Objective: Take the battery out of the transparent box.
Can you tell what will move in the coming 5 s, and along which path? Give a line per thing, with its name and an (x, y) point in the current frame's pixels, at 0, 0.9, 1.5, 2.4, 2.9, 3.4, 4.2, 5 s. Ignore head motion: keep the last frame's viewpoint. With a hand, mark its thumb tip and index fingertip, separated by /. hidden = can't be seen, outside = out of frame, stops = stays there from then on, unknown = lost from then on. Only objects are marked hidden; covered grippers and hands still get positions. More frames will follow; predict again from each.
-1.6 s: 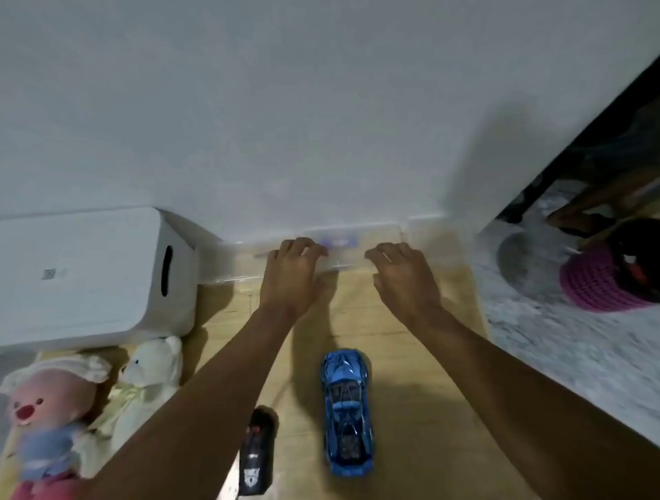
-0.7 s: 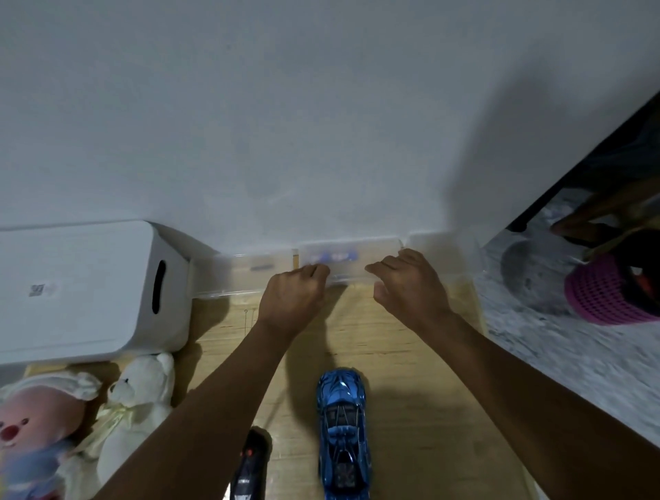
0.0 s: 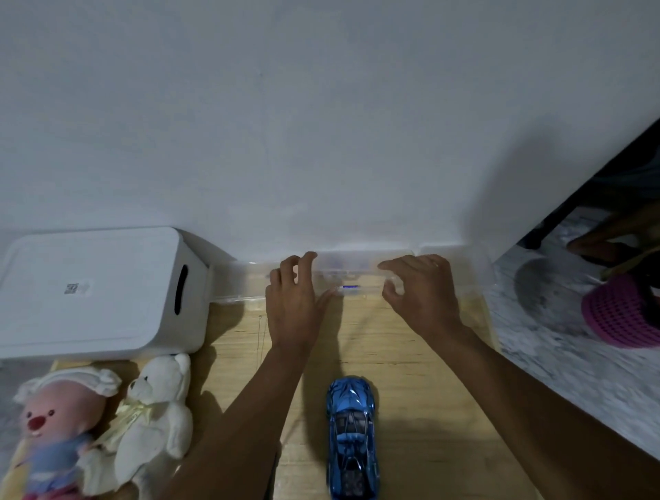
bunch of blue batteries: (349, 285) (349, 285) (349, 285) (338, 268) (330, 269) (366, 256) (352, 270) (353, 265)
long transparent lidded box: (361, 273) (366, 272) (367, 268) (365, 263) (373, 253) (360, 258) stops
left hand: (336, 288)/(310, 258) (338, 291)/(318, 253) (342, 286)/(314, 238) (335, 291)/(310, 235) stops
right hand: (390, 284)/(383, 268) (388, 274)/(387, 248) (386, 285)/(381, 260) (362, 277)/(363, 267) (333, 273)/(332, 266) (361, 261)/(370, 272) (343, 288)/(347, 280) (346, 271)/(360, 266)

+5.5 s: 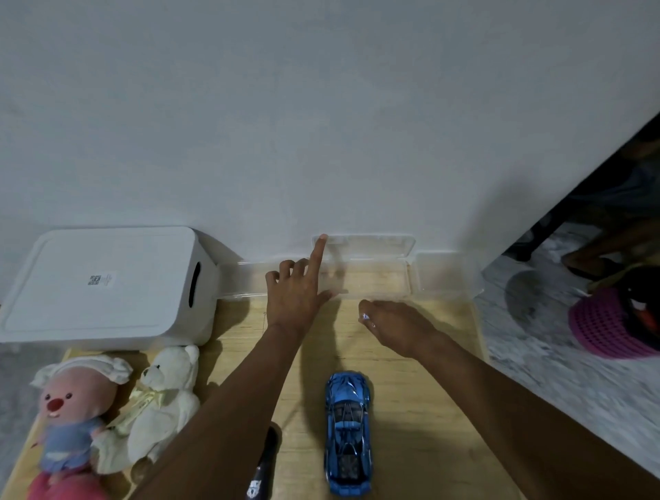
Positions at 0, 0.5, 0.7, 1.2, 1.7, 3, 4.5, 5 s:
left hand: (335, 289)/(315, 235) (336, 289)/(315, 235) (336, 289)/(316, 236) (336, 288)/(316, 236) (336, 289)/(316, 236) (323, 298)/(324, 284) (317, 302)/(322, 276) (228, 335)/(226, 304)
right hand: (362, 319)/(367, 317) (366, 329)/(358, 318) (364, 327)/(358, 314) (364, 330)/(358, 308) (366, 321)/(361, 300) (392, 296)/(381, 281) (398, 303)/(382, 276) (301, 335)/(294, 311)

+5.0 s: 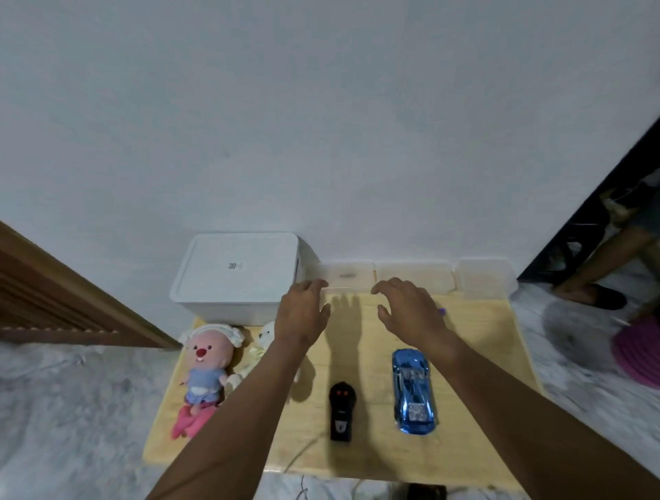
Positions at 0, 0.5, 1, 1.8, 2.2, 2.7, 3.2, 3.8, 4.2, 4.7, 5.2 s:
left hand: (328, 303)/(325, 282) (328, 308)/(327, 287) (320, 290)/(327, 275) (326, 281)/(327, 271) (318, 306)/(326, 284) (319, 299)/(326, 273) (325, 292)/(326, 258) (326, 296)/(327, 283) (327, 280)/(320, 269) (326, 281)/(320, 249) (329, 278)/(324, 245)
right hand: (381, 304)/(374, 288) (362, 308)/(357, 293) (366, 286)/(355, 278) (364, 290)/(357, 281) (364, 290)/(357, 284) (363, 288)/(357, 281) (358, 279)/(357, 268) (360, 274)/(361, 262) (360, 270)/(361, 260) (361, 262)/(363, 254) (353, 287)/(350, 278)

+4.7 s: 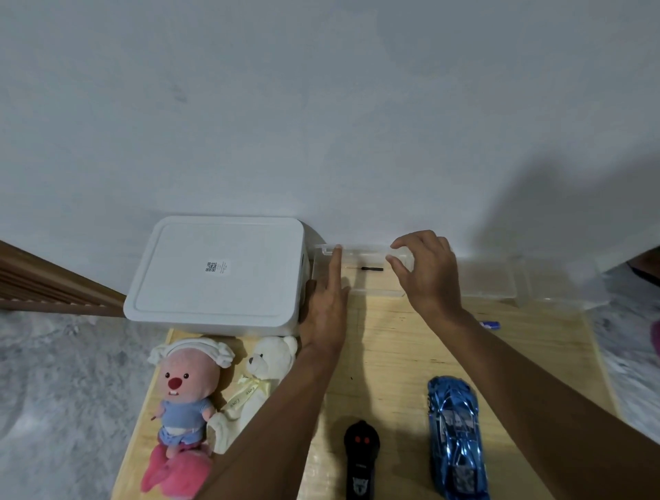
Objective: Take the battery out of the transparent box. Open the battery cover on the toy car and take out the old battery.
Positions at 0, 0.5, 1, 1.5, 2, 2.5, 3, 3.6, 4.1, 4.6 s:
blue toy car: (457, 438) (457, 438) (457, 438) (457, 438) (457, 438) (457, 438) (457, 438) (457, 437) (497, 442) (504, 436)
transparent box with latches: (361, 270) (363, 264) (360, 263) (361, 263) (364, 265) (365, 284) stops
small black screwdriver: (369, 269) (369, 269) (363, 268) (374, 278) (404, 288) (440, 301) hidden hidden hidden hidden
left hand: (344, 285)/(336, 243) (347, 280)/(342, 236) (345, 284)/(336, 236) (338, 285)/(329, 235) (346, 284)/(333, 234) (349, 298)/(338, 257) (429, 456)/(425, 402) (454, 460)/(453, 407) (460, 445)/(496, 406) (498, 456)/(506, 409)
right hand: (392, 259)/(397, 249) (379, 293)/(377, 279) (381, 273)/(377, 275) (373, 281)/(370, 277) (403, 269)/(383, 262) (421, 289)/(405, 303) (481, 454)/(477, 415) (487, 463)/(472, 417) (527, 457)/(512, 413) (553, 445)/(531, 414)

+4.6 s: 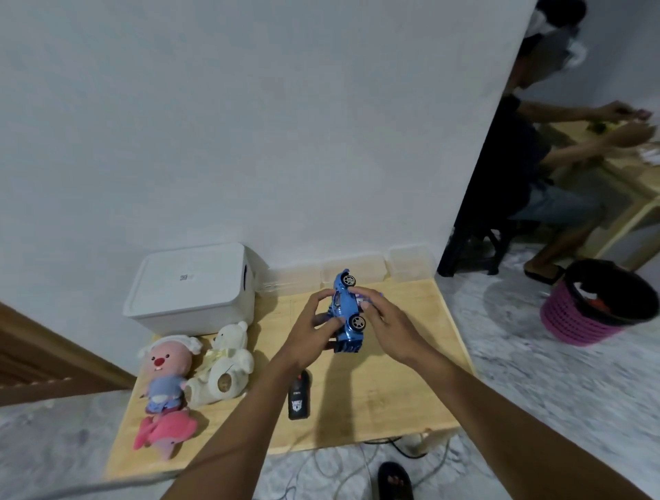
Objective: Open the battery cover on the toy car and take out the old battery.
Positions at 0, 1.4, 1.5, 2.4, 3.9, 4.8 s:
blue toy car: (346, 311) (339, 302) (338, 301) (321, 245) (328, 264) (327, 266)
small black screwdriver: hidden hidden hidden (331, 215) (343, 222) (343, 226)
black battery cover: hidden (337, 296) (337, 295) (319, 240) (327, 261) (326, 263)
left hand: (342, 318)/(342, 294) (339, 314)/(335, 280) (342, 319)/(333, 280) (323, 269)/(311, 229) (332, 289)/(316, 248) (332, 290)/(315, 249)
right hand: (361, 303)/(348, 289) (345, 298)/(343, 277) (344, 298)/(342, 277) (336, 218)/(328, 210) (341, 226)/(344, 220) (342, 228)/(346, 222)

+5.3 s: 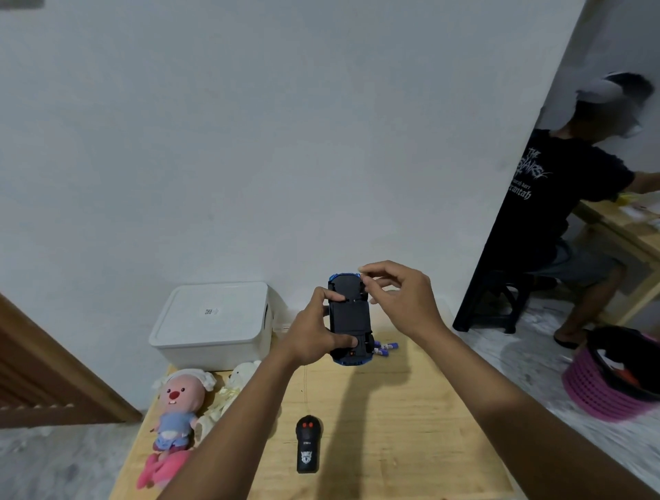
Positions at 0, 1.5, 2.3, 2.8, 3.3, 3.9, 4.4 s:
blue toy car: (350, 319) (350, 321) (351, 335) (337, 367) (343, 381) (351, 377) (351, 376)
small black screwdriver: (364, 283) (363, 286) (377, 293) (377, 382) (375, 404) (375, 394) (375, 394)
black battery cover: (350, 315) (349, 317) (350, 333) (337, 364) (343, 379) (350, 377) (350, 371)
left hand: (355, 341)/(340, 302) (354, 343)/(340, 304) (353, 356)/(343, 321) (338, 390)/(330, 353) (345, 403)/(336, 368) (353, 398)/(344, 364) (352, 396)/(345, 360)
right hand: (366, 280)/(362, 275) (363, 283)/(366, 277) (377, 297)/(370, 290) (375, 372)/(375, 367) (371, 399)/(374, 394) (357, 377)/(356, 362) (356, 372)/(355, 359)

